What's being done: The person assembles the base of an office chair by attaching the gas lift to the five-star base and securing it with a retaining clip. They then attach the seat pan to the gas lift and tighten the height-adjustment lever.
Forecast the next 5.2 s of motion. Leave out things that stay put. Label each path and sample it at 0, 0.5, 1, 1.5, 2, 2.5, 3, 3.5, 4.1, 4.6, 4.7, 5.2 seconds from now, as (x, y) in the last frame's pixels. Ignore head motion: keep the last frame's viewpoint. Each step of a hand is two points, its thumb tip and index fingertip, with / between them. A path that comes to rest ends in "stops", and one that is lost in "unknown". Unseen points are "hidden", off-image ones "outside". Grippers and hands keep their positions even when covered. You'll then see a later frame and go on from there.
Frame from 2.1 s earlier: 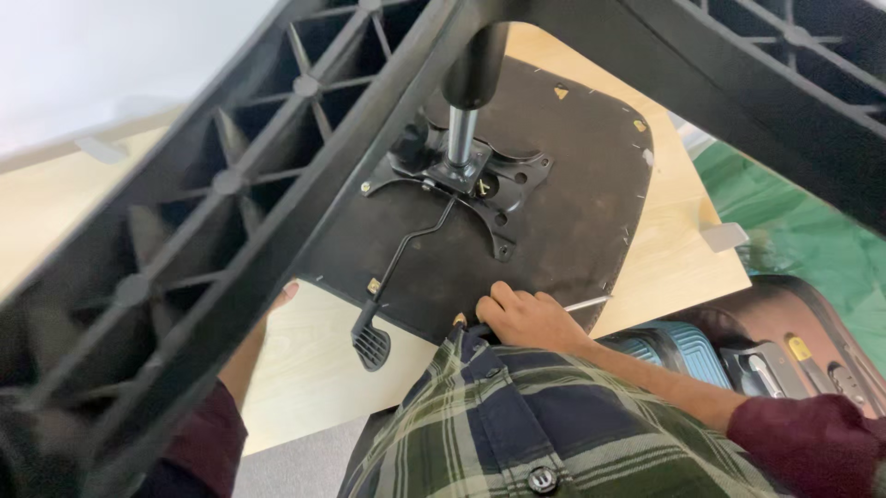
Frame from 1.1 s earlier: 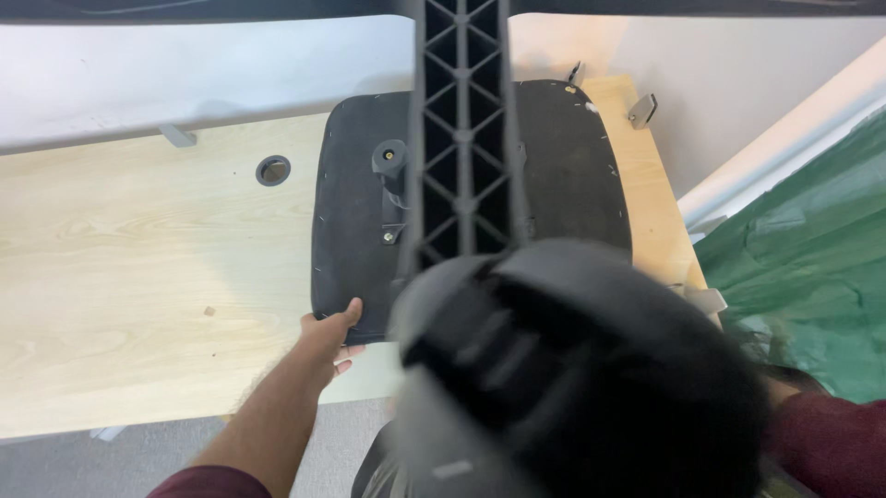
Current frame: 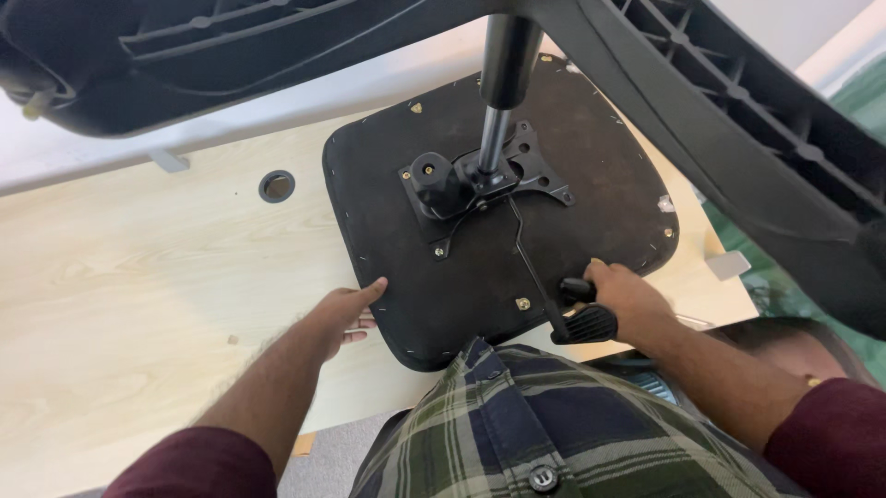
black office chair: (487, 176) (490, 176) (492, 178) (481, 179) (473, 184) (465, 186) (467, 184) (465, 190) (485, 180) (478, 172) (482, 172) (491, 185)
black-handled screwdriver: (580, 290) (571, 319) (560, 327) (565, 314) (579, 307) (567, 329) (569, 289) (551, 248) (544, 218) (548, 202) (547, 202) (522, 204)
left hand: (384, 281)/(379, 305) (383, 248)/(374, 272) (381, 235)/(363, 256) (373, 245)/(357, 264) (376, 270)/(362, 291) (369, 277)/(362, 302) (373, 238)/(341, 219) (367, 314)/(307, 255) (372, 171)/(302, 119) (335, 165)/(280, 129) (349, 179)/(287, 144) (354, 239)/(316, 245)
right hand: (578, 306)/(593, 284) (562, 335)/(582, 335) (532, 339)/(554, 348) (537, 329)/(554, 334) (552, 323)/(563, 316) (548, 347)/(561, 350) (537, 316)/(556, 314) (532, 266)/(546, 243) (531, 223)/(542, 197) (542, 207)/(551, 182) (542, 209)/(551, 184) (516, 211)/(527, 185)

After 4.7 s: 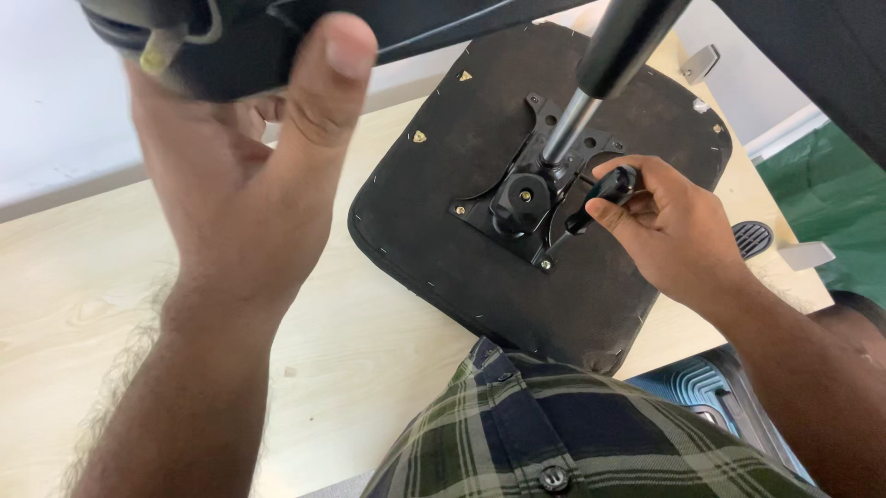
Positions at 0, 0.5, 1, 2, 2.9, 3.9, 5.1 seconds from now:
black office chair: (550, 165) (522, 173) (514, 189) (507, 187) (518, 177) (522, 176) (529, 161)
black-handled screwdriver: (598, 202) (570, 201) (555, 198) (646, 110) (611, 62) (601, 65) (600, 210)
left hand: (411, 158)/(340, 110) (374, 217)/(331, 219) (372, 251)/(330, 264) (369, 268)/(334, 285) (384, 292)/(334, 304) (396, 315)/(345, 330) (433, 293)/(417, 269)
right hand: (593, 209)/(603, 182) (564, 207)/(576, 181) (549, 205)/(557, 181) (581, 108)/(610, 114) (536, 41)/(552, 46) (530, 51)/(540, 68) (579, 162)/(581, 164)

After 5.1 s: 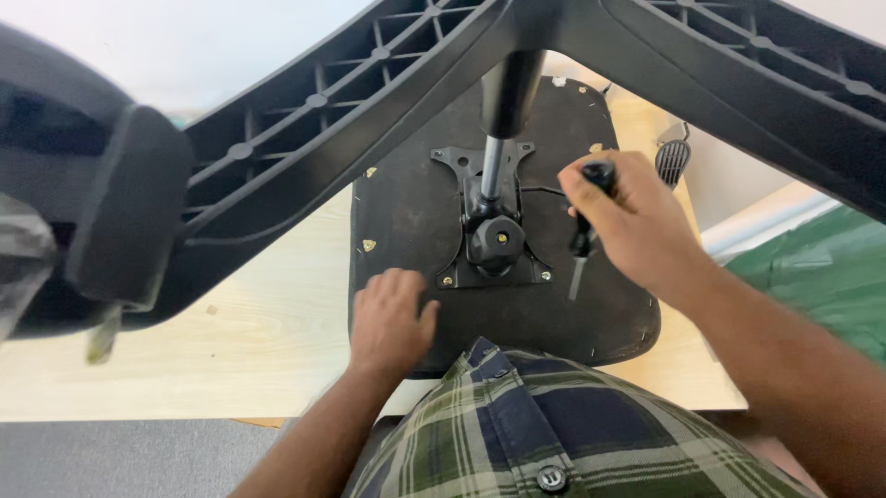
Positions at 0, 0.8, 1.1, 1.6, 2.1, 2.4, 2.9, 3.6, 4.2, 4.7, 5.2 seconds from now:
black-handled screwdriver: (586, 224) (499, 258) (499, 252) (485, 256) (484, 255) (471, 257) (460, 249) (463, 242) (461, 247) (463, 245) (461, 232)
left hand: (430, 307)/(414, 284) (451, 326)/(446, 283) (451, 329)/(446, 285) (451, 331)/(446, 287) (451, 329)/(447, 287) (449, 328)/(445, 288) (436, 291)/(436, 274) (470, 215)/(464, 193) (467, 212)/(459, 207) (477, 210)/(450, 227) (441, 206)/(421, 212)
right hand: (562, 179)/(566, 180) (495, 261)/(500, 237) (498, 252)/(504, 228) (485, 261)/(489, 237) (481, 260)/(487, 234) (467, 271)/(465, 239) (461, 258)/(453, 232) (474, 238)/(457, 225) (462, 230)/(455, 203) (455, 244)/(442, 207) (455, 236)/(449, 209)

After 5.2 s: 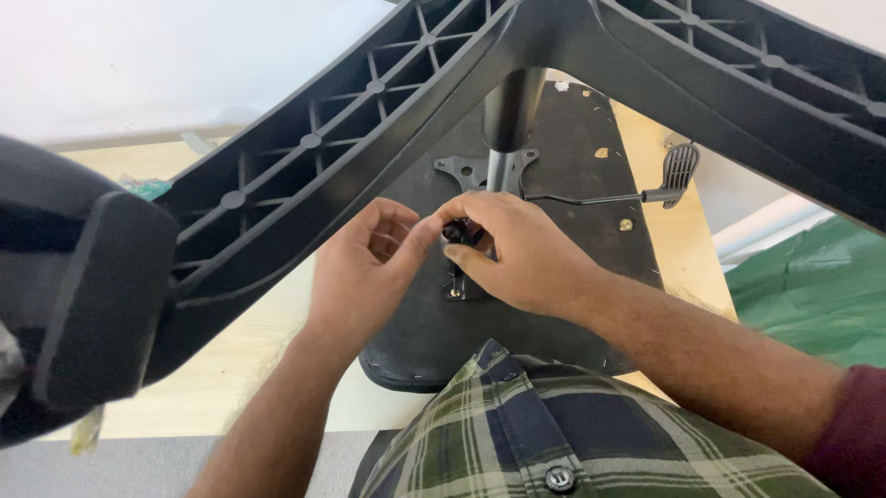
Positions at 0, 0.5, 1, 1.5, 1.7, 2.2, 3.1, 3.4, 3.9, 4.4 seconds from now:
black office chair: (496, 191) (474, 203) (466, 210) (467, 227) (471, 230) (502, 213) stops
black-handled screwdriver: (455, 250) (460, 257) (488, 257) (505, 264) (503, 267) (506, 268) (515, 262) (512, 256) (516, 262) (520, 257)
left hand: (435, 225)/(416, 230) (345, 222)/(306, 163) (372, 203)/(325, 133) (370, 161)/(369, 134) (376, 160)/(380, 145) (501, 254)/(492, 237) (526, 249)/(512, 248) (526, 256)/(502, 252) (518, 260)/(497, 255) (528, 250)/(519, 238)
right hand: (449, 255)/(444, 227) (468, 243)/(454, 218) (487, 255)/(485, 223) (512, 248)/(506, 228) (497, 260)/(498, 241) (512, 263)/(492, 242) (512, 280)/(510, 237) (510, 283)/(509, 245) (503, 289)/(501, 251) (520, 279)/(508, 242)

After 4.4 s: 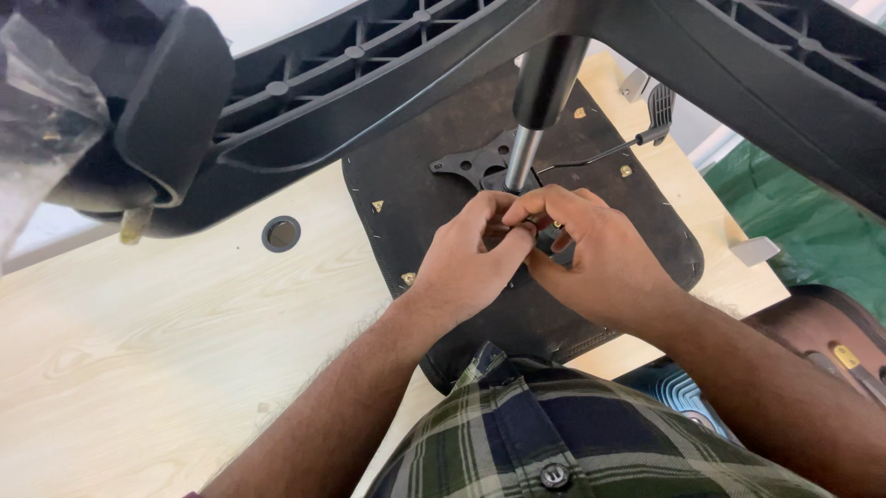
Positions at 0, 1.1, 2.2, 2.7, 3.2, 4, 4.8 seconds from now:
black-handled screwdriver: (526, 235) (511, 249) (513, 251) (513, 253) (519, 240) (522, 250) (524, 240)
left hand: (534, 227)/(521, 218) (540, 213)/(516, 208) (520, 226)/(500, 222) (524, 226)/(518, 214) (521, 216)/(517, 205) (535, 210)/(526, 208) (526, 227)/(535, 198)
right hand: (528, 257)/(513, 221) (520, 242)/(513, 204) (515, 256)/(508, 217) (509, 253)/(500, 209) (510, 259)/(511, 216) (522, 239)/(523, 200) (529, 256)/(509, 215)

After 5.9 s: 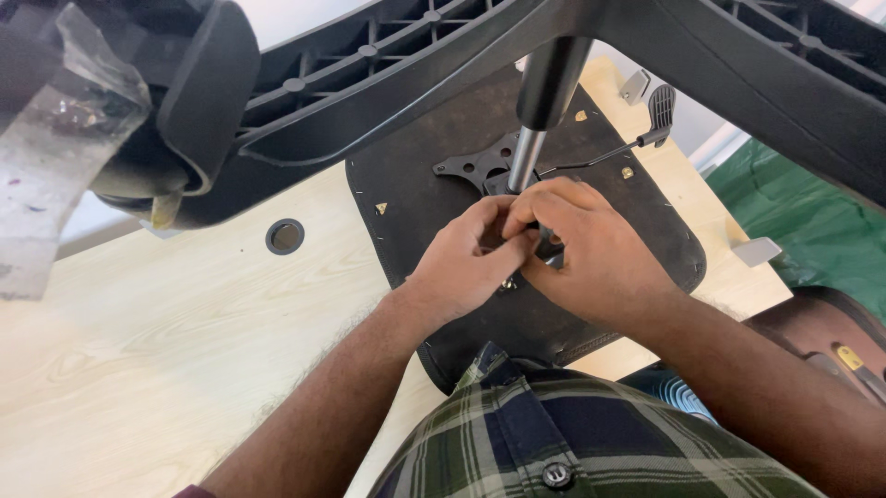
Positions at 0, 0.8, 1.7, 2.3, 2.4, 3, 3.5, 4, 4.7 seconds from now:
left hand: (535, 237)/(527, 213) (538, 237)/(508, 232) (536, 230)/(527, 209) (529, 230)/(529, 206) (532, 234)/(521, 218) (525, 226)/(525, 217) (529, 216)/(533, 218) (551, 220)/(512, 221) (546, 224)/(528, 223)
right hand: (523, 258)/(516, 234) (525, 258)/(516, 222) (527, 256)/(510, 216) (518, 258)/(509, 215) (520, 260)/(509, 216) (520, 251)/(518, 212) (519, 243)/(522, 208) (522, 243)/(524, 210) (521, 251)/(516, 219)

